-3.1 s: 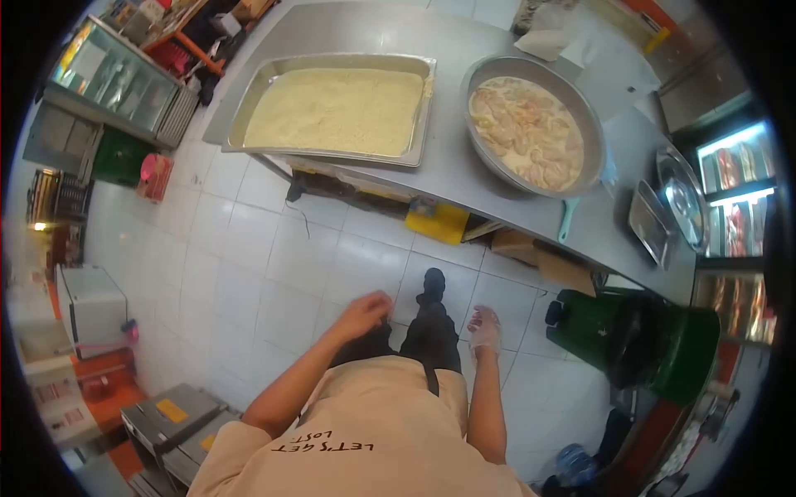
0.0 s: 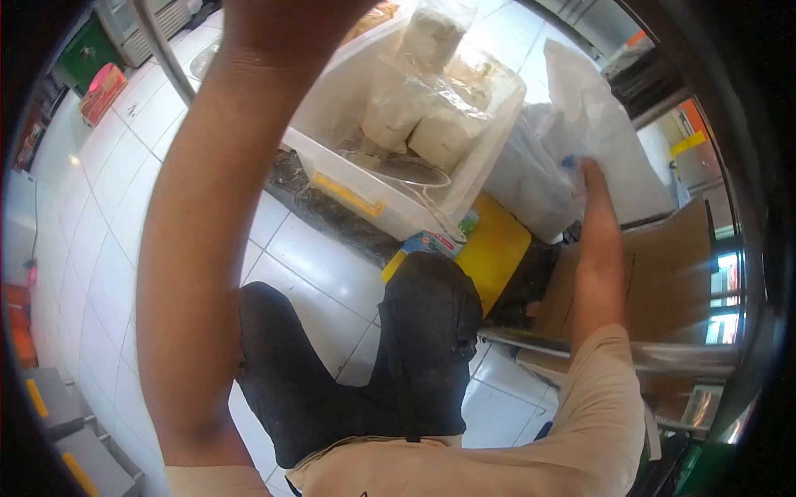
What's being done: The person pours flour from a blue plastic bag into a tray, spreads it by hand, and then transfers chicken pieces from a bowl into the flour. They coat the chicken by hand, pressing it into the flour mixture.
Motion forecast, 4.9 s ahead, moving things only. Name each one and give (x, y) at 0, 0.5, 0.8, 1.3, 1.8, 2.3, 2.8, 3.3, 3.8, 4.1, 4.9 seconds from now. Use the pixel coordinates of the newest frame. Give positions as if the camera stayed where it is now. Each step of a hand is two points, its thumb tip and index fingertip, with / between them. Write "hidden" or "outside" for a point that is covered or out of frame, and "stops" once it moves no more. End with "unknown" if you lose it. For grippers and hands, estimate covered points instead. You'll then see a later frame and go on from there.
blue plastic bag: hidden hidden hidden (505, 328) outside hidden hidden hidden hidden hidden hidden

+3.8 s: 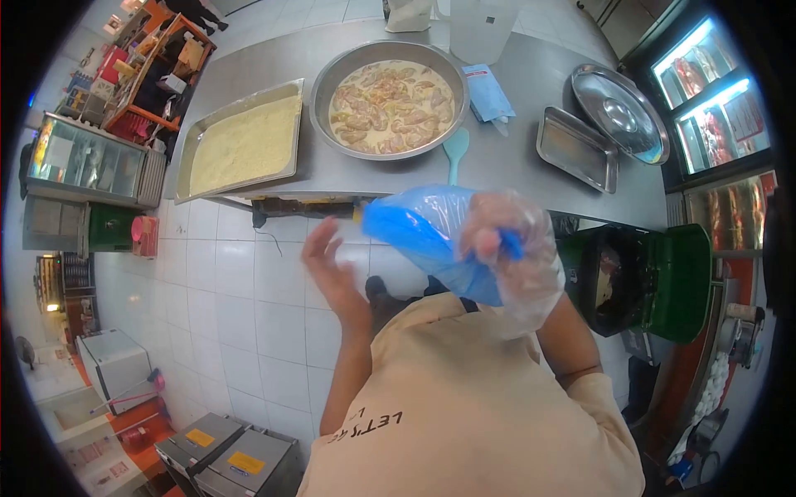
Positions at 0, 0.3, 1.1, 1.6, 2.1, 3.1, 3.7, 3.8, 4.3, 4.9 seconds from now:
blue plastic bag: (438, 236) (481, 234) (442, 257) (423, 279) (433, 261) (438, 271) (461, 262) (451, 271) (463, 275) (442, 298)
left hand: (354, 253)/(338, 224) (479, 255)/(456, 234) (478, 295)/(450, 294) (495, 311)/(466, 310) (473, 298)/(449, 297) (464, 306)/(455, 299) (484, 297)/(480, 290) (486, 302)/(478, 305) (482, 334)/(465, 321) (431, 389)/(393, 398)
right hand: (488, 243)/(474, 249) (505, 233)/(507, 233) (479, 301)/(467, 277) (485, 311)/(490, 299) (461, 293)/(464, 276) (476, 304)/(484, 293) (483, 294)/(494, 273) (488, 304)/(501, 279) (489, 293)/(497, 287) (494, 334)/(518, 331)

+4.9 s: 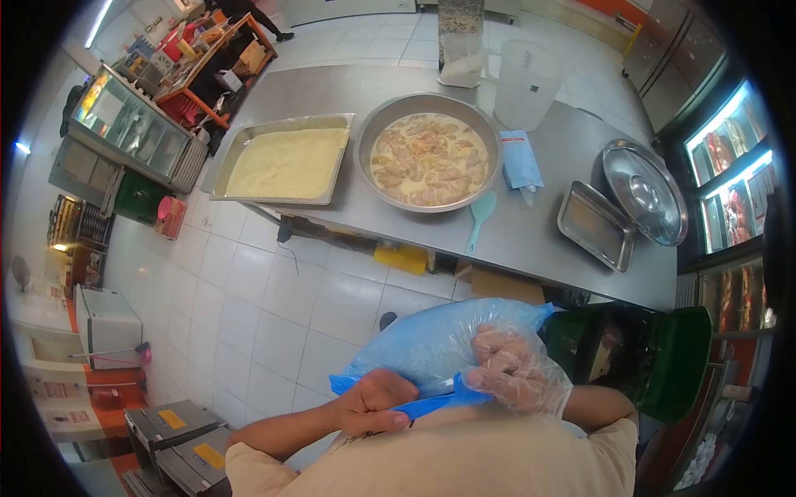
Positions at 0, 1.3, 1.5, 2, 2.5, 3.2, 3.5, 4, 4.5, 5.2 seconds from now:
blue plastic bag: (435, 345) (170, 218) (172, 191) (183, 140) (225, 128) (229, 110) (232, 106) (233, 106) (232, 122) (257, 140)
left hand: (408, 419)/(374, 422) (187, 183)/(185, 175) (134, 204)/(140, 202) (181, 186)/(195, 171) (202, 120)/(202, 120) (213, 95)/(208, 85) (218, 92)/(214, 80) (222, 99)/(218, 84) (207, 125)/(212, 109) (241, 156)/(240, 157)
right hand: (473, 384)/(496, 386) (216, 194)/(214, 184) (188, 163)/(184, 151) (169, 102)/(176, 104) (264, 129)/(273, 133) (271, 122)/(277, 118) (273, 119)/(280, 113) (256, 117)/(274, 102) (262, 102)/(275, 103) (270, 115)/(284, 114)

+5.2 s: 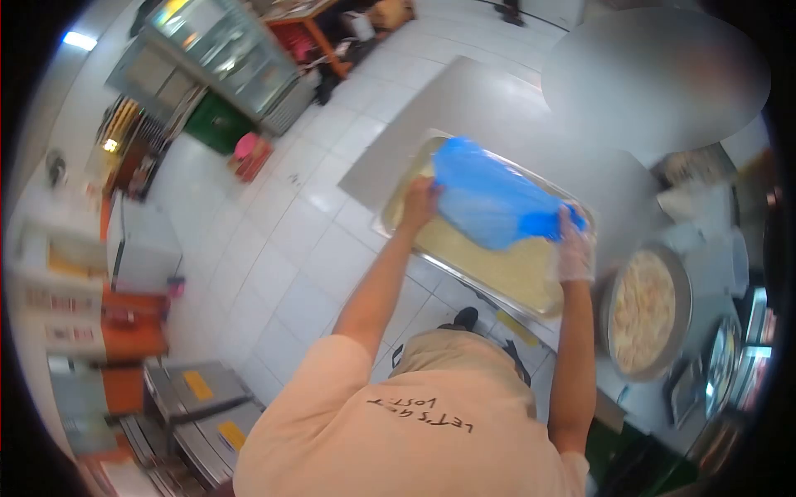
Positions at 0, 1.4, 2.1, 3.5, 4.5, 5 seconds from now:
blue plastic bag: (495, 199) (530, 167) (568, 171) (546, 210) (571, 230) (582, 237)
left hand: (440, 189)/(434, 186) (521, 94)/(521, 91) (566, 117)/(559, 98) (550, 156)/(553, 151) (507, 240)/(505, 211) (523, 237)/(526, 203)
right hand: (567, 210)/(567, 205) (560, 227)/(559, 224) (589, 234)/(582, 230) (556, 255)/(575, 235) (602, 240)/(598, 228) (596, 253)/(599, 243)

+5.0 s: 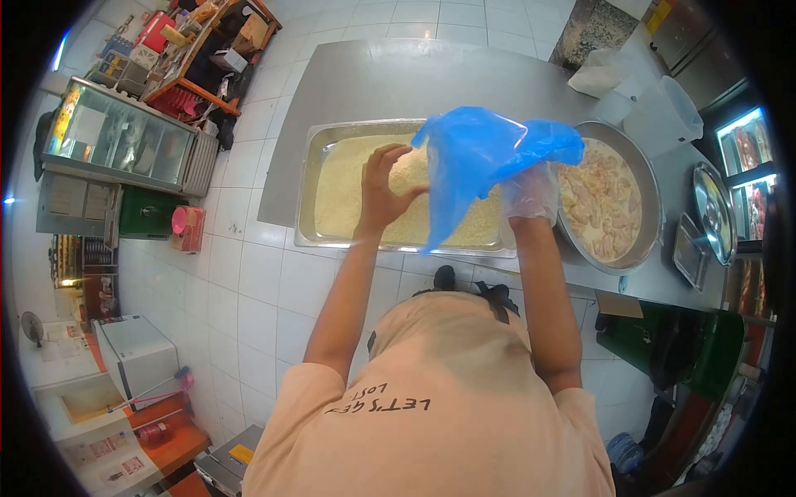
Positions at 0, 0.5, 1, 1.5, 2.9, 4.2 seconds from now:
blue plastic bag: (483, 155) (464, 146) (440, 125) (453, 128) (671, 252) (758, 312)
left hand: (424, 184)/(407, 152) (384, 157)/(379, 148) (363, 108)/(362, 100) (357, 111)/(360, 97) (580, 260)/(566, 232) (746, 352)/(749, 350)
right hand: (504, 164)/(505, 152) (514, 139)/(506, 134) (476, 140)/(480, 126) (491, 148)/(489, 133) (615, 305)/(644, 253) (685, 301)/(693, 296)

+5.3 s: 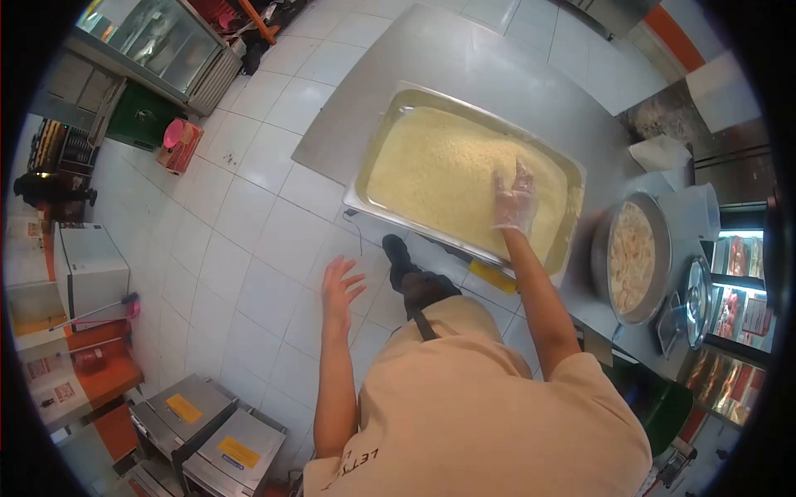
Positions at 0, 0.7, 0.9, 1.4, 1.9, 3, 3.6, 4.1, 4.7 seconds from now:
left hand: (341, 261)/(346, 255) (354, 189)/(356, 191) (354, 190)/(357, 192) (354, 183)/(364, 192) (351, 168)/(362, 176) stops
right hand: (497, 173)/(521, 161) (392, 131)/(407, 104) (398, 159)/(406, 137) (391, 194)/(386, 163) (535, 177)/(545, 164) (489, 139)/(495, 144) (521, 197)/(531, 201) (448, 151)/(464, 130) (481, 166)/(495, 141)

